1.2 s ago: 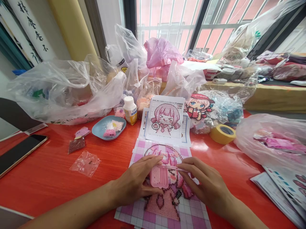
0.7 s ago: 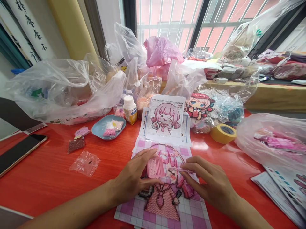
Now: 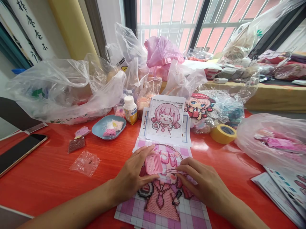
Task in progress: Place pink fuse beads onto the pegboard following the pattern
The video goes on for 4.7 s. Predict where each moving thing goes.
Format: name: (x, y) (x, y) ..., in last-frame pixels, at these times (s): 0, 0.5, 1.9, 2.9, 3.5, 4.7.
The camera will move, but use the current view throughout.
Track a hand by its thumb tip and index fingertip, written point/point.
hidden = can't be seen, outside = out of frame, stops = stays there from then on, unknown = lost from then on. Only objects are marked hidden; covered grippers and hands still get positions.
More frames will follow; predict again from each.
small pink bead tray: (153, 164) (153, 165) (156, 168) (161, 181) (155, 167) (156, 170)
thin pink bead pen: (176, 171) (174, 171) (181, 176) (172, 172) (181, 171) (179, 178)
left hand: (158, 177)/(154, 147) (159, 177)/(155, 147) (161, 184)/(158, 149) (164, 205)/(165, 162) (160, 182)/(156, 149) (161, 184)/(158, 151)
right hand: (180, 172)/(178, 172) (178, 173)/(176, 171) (182, 177)/(182, 176) (179, 175)/(174, 171) (185, 172)/(184, 172) (182, 178)/(183, 178)

